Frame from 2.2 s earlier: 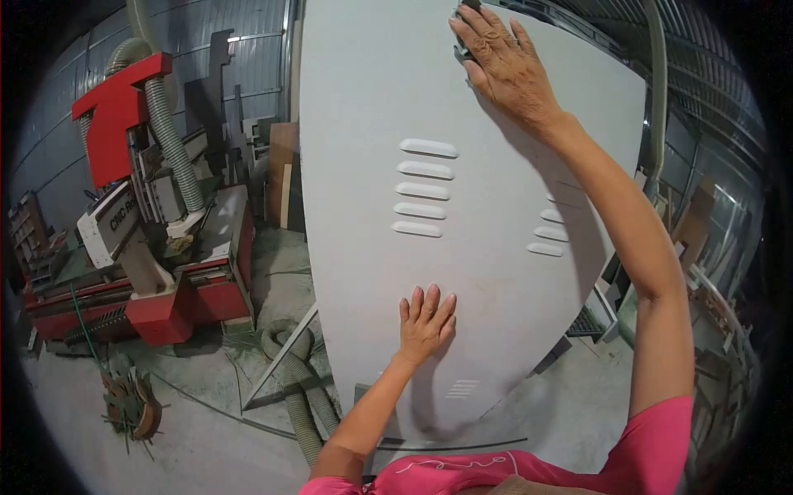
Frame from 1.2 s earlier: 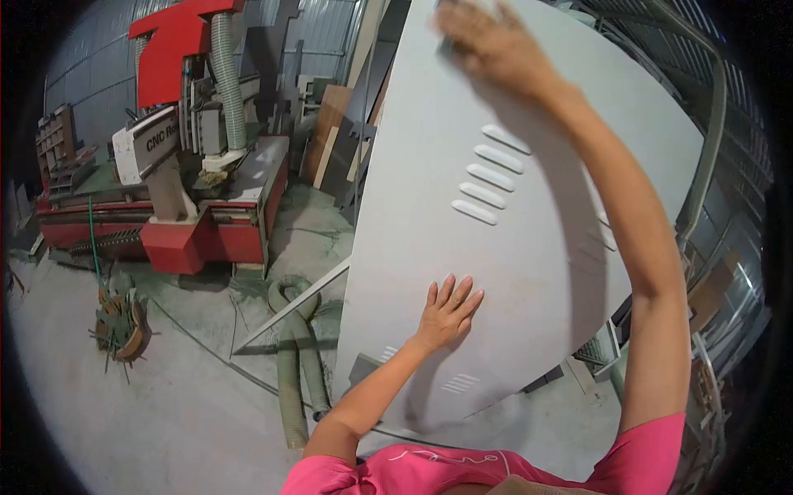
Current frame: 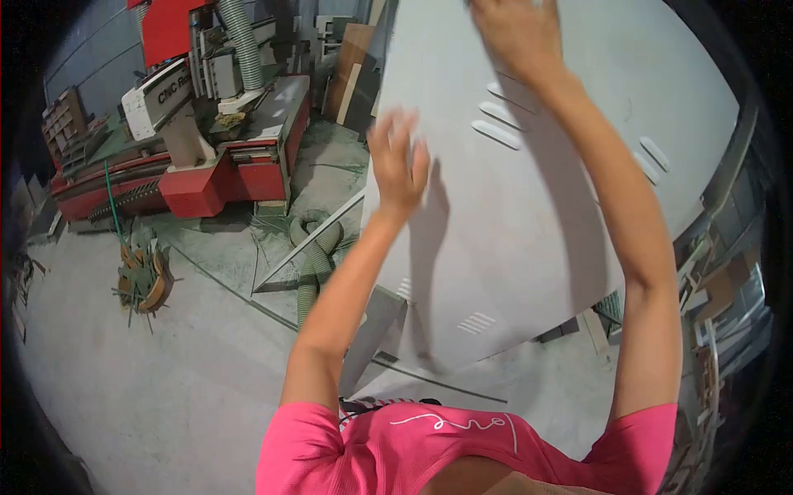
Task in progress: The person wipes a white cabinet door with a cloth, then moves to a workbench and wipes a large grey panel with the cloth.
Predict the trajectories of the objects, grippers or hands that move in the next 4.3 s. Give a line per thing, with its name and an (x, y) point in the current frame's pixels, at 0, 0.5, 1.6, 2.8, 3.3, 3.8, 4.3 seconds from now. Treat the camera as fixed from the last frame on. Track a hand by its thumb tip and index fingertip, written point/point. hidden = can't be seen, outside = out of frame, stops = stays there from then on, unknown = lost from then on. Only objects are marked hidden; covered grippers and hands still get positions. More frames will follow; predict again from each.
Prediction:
small grey-blue cloth: (408, 158) (442, 185) (569, 73) (596, 174) (634, 220) (667, 223) (620, 276)
left hand: (420, 144)/(413, 115) outside outside outside outside outside outside
right hand: (486, 23)/outside (461, 215)/(441, 198) (580, 105)/(566, 72) (601, 196)/(599, 171) (627, 233)/(637, 215) (649, 233)/(669, 221) (606, 284)/(624, 275)

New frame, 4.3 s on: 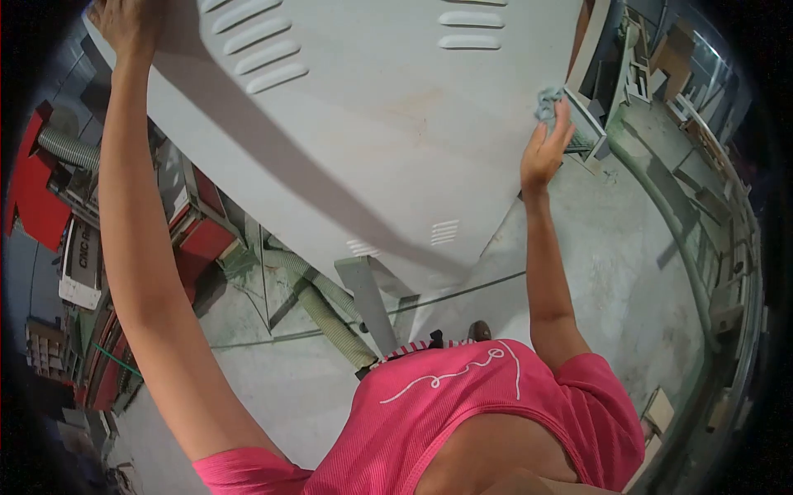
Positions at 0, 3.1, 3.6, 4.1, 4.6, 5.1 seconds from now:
small grey-blue cloth: (548, 106) hidden hidden (294, 227) (238, 203) (159, 162)

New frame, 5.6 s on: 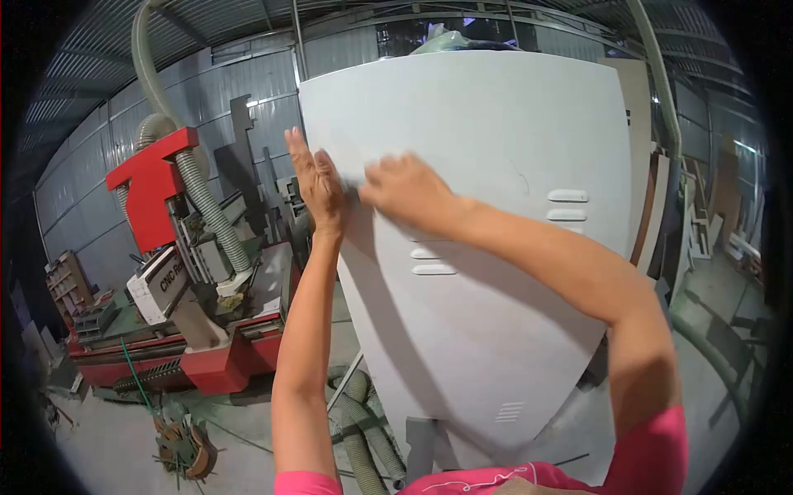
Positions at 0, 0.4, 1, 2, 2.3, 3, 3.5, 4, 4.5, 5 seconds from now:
small grey-blue cloth: (356, 193) (395, 52) (483, 114) (537, 39) (564, 179) (582, 129) (598, 69) (614, 223) (599, 127) (601, 194)
left hand: (328, 151)/(301, 127) (374, 161)/(357, 126) (376, 161)/(361, 127) (358, 156)/(347, 125) (402, 98)/(380, 76) (401, 82)/(381, 63) (402, 84)/(377, 64) (411, 89)/(388, 69) (414, 88)/(391, 71) (410, 87)/(384, 66)
right hand: (381, 190)/(373, 187) (422, 83)/(410, 70) (510, 134)/(501, 123) (550, 76)/(540, 53) (582, 192)/(574, 179) (595, 148)/(590, 134) (606, 90)/(603, 75) (622, 246)/(623, 234) (610, 144)/(605, 132) (604, 222)/(610, 207)

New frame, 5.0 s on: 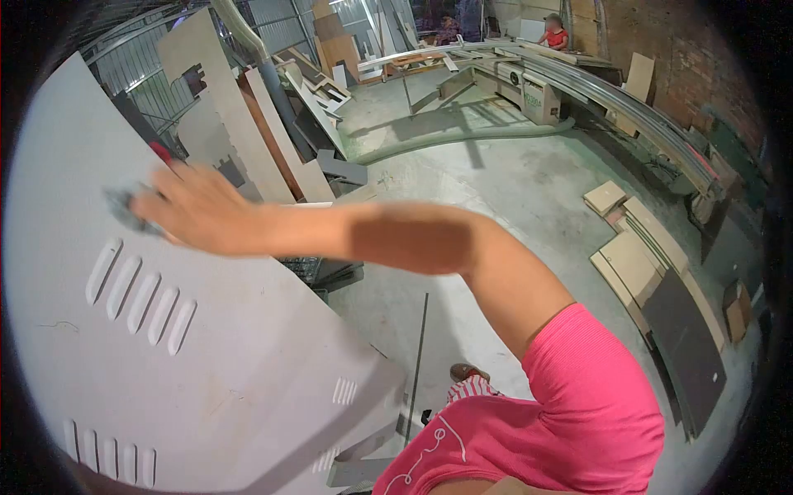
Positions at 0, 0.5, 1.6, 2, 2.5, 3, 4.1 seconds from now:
small grey-blue cloth: (130, 209) (265, 312) (264, 331) (274, 336) (161, 229) (41, 288) (170, 460)
right hand: (166, 228)/(148, 211) (289, 304)/(279, 309) (291, 331)/(278, 328) (296, 333)/(288, 332) (191, 226)/(163, 228) (74, 271)/(64, 276) (172, 434)/(171, 443)

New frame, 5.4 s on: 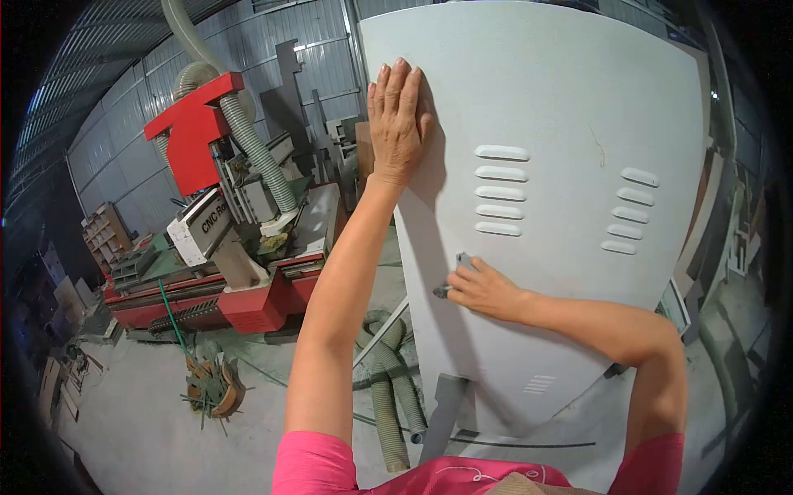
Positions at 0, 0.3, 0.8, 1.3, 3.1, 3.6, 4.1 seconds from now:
small grey-blue cloth: (451, 280) (410, 179) (444, 327) (541, 151) hidden (623, 327) (633, 267)
left hand: (416, 111)/(415, 69) (404, 110)/(407, 78) (422, 132)/(426, 100) (452, 136)/(437, 100) (456, 137)/(444, 102) (462, 148)/(449, 111) (443, 139)/(434, 106)
right hand: (464, 291)/(459, 285) (431, 196)/(425, 189) (456, 339)/(452, 335) (567, 178)/(552, 155) (674, 143)/(678, 125) (618, 331)/(630, 323) (627, 283)/(641, 273)

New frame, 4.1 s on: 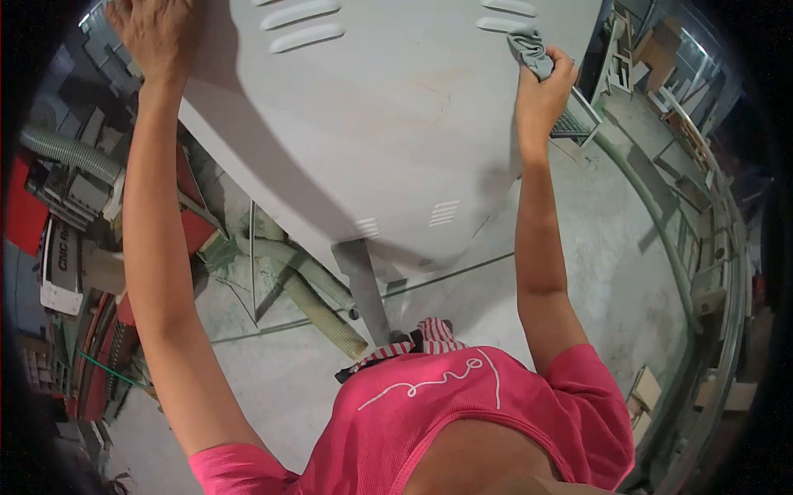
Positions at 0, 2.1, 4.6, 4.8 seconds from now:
small grey-blue cloth: (530, 52) (234, 94) (467, 481) hidden
right hand: (527, 72)/(545, 59) (254, 131)/(221, 120) outside outside

